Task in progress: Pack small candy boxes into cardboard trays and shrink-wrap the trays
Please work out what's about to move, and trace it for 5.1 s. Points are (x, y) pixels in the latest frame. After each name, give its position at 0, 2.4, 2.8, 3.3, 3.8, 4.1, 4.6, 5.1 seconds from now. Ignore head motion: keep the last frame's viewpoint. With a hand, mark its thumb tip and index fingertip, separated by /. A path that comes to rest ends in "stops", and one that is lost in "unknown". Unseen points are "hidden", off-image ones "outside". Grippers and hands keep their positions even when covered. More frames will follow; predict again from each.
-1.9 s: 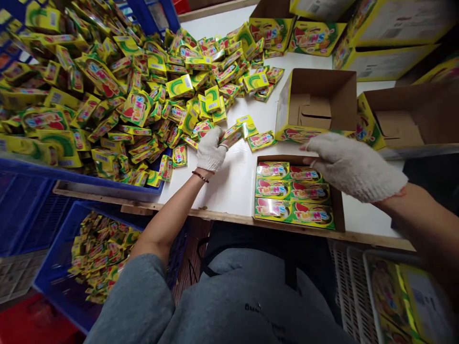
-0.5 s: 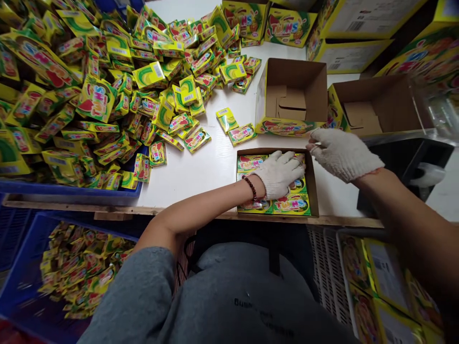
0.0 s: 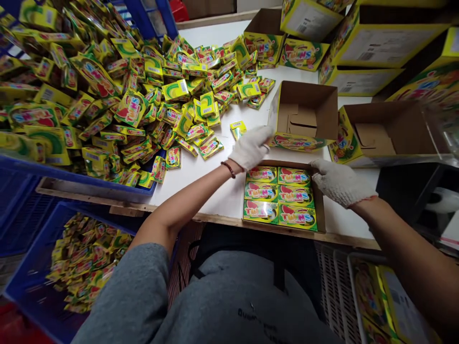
small yellow candy box: hidden (201, 134) (214, 147) (270, 169) (264, 176) (257, 175) (260, 172) (260, 172)
small yellow candy box: (173, 157) (173, 157) (173, 157) (173, 157) (173, 157) (177, 157) (187, 158) (300, 188)
left hand: (267, 148)/(275, 145) (199, 149)/(203, 145) (208, 145)/(207, 137) (256, 165)/(256, 152) (253, 179)/(250, 179) (194, 165)/(188, 156) (192, 162)/(183, 156) (225, 181)/(222, 163)

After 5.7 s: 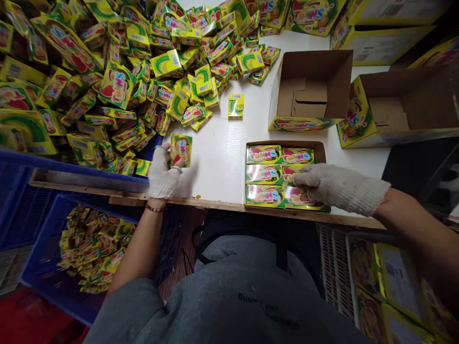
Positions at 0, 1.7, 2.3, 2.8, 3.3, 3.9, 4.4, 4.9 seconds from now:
small yellow candy box: hidden (179, 124) (179, 124) (199, 134) (262, 176) (263, 193) (264, 198) (264, 198)
small yellow candy box: hidden hidden hidden (218, 130) (218, 130) (228, 133) (274, 142) (261, 173)
right hand: (303, 191)/(294, 192) (283, 147)/(279, 129) (309, 144)/(299, 149) (304, 163)/(297, 158) (267, 166)/(259, 167) (268, 184)/(266, 185) (272, 139)/(260, 140) (258, 170)/(254, 170)

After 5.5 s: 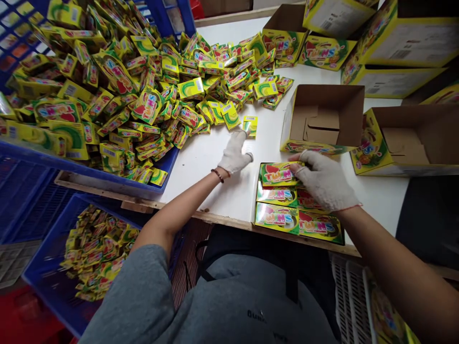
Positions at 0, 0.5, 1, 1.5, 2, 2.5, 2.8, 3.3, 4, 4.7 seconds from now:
small yellow candy box: (280, 174) (274, 185) (278, 179) (275, 173) (275, 174) (275, 177) (273, 172) (280, 173) stops
small yellow candy box: (250, 126) (255, 124) (253, 144) (257, 148) (261, 149) (266, 139) (268, 140) (262, 135) (281, 197) (276, 196)
left hand: (252, 157)/(254, 133) (254, 138)/(251, 126) (251, 150)/(249, 148) (253, 153)/(252, 155) (258, 153)/(256, 156) (256, 139)/(264, 147) (258, 144)/(267, 149) (247, 137)/(261, 139) (290, 239)/(300, 214) (282, 162)/(285, 153)
right hand: (289, 165)/(287, 164) (275, 176)/(270, 166) (279, 162)/(278, 167) (277, 168)/(270, 170) (270, 171)/(268, 174) (266, 168)/(274, 177) (272, 163)/(272, 158) (304, 139)/(300, 137) (313, 205)/(315, 213) (296, 226)/(297, 201)

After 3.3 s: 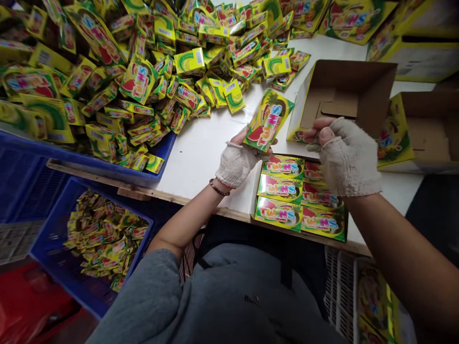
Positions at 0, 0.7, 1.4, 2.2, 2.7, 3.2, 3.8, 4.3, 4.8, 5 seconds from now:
small yellow candy box: (268, 120) (282, 190) (276, 189) hidden hidden hidden hidden hidden hidden hidden
small yellow candy box: (234, 96) (234, 96) (234, 96) (328, 165) (316, 192) (325, 190) (325, 190) hidden hidden hidden
small yellow candy box: (218, 92) (218, 92) (218, 92) (218, 92) (249, 99) (298, 110) (308, 167) hidden hidden hidden
left hand: (251, 122)/(266, 125) (288, 234)/(301, 208) (287, 153)/(292, 142) (323, 167)/(329, 152) (239, 107)/(227, 81) (277, 107)/(280, 89) (303, 169)/(306, 152) (322, 197)/(330, 165) (317, 203)/(326, 170) (314, 201)/(323, 170)
right hand: (316, 127)/(311, 124) (316, 200)/(317, 208) (295, 220)/(298, 195) (344, 164)/(340, 131) (311, 180)/(308, 188) (352, 157)/(363, 132) (315, 160)/(307, 153) (330, 152)/(336, 127) outside outside

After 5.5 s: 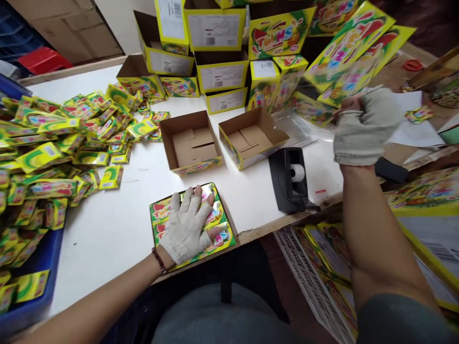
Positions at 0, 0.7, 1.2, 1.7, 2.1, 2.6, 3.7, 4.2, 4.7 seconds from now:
clear plastic lid: (334, 86) (199, 231) (202, 229) (201, 229) (200, 223) (197, 226) (198, 225) stops
strip of clear tape: hidden hidden hidden hidden hidden (314, 206) hidden (230, 209) (233, 211)
left hand: (219, 226)/(212, 197) (165, 196)/(169, 183) (215, 202)/(220, 191) (226, 212)/(225, 198) (232, 224)/(228, 199) (230, 224)/(225, 199) (232, 227)/(226, 199) (231, 215)/(228, 200) (226, 219)/(228, 196)
right hand: (343, 104)/(336, 114) (224, 218)/(224, 223) (227, 224)/(224, 224) (234, 239)/(237, 236) (255, 244)/(257, 242) (314, 202)/(314, 202) unknown

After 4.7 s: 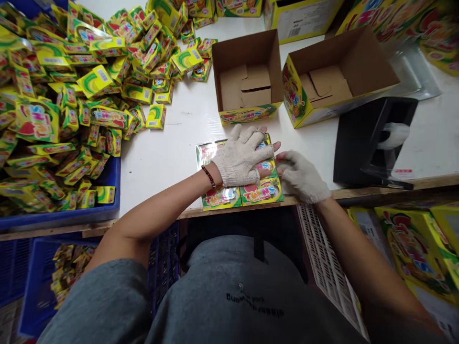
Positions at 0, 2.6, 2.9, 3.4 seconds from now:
cardboard tray of candy boxes: (240, 173) (268, 154) stops
clear plastic lid: (240, 173) (269, 153) stops
strip of clear tape: hidden (288, 204) (262, 196) (264, 195)
left hand: (270, 171)/(276, 148) (245, 198)/(246, 196) (248, 197)/(255, 195) (266, 193)/(265, 186)
right hand: (273, 166)/(274, 162) (288, 203)/(290, 214) (259, 197)/(262, 207) (267, 193)/(261, 197)

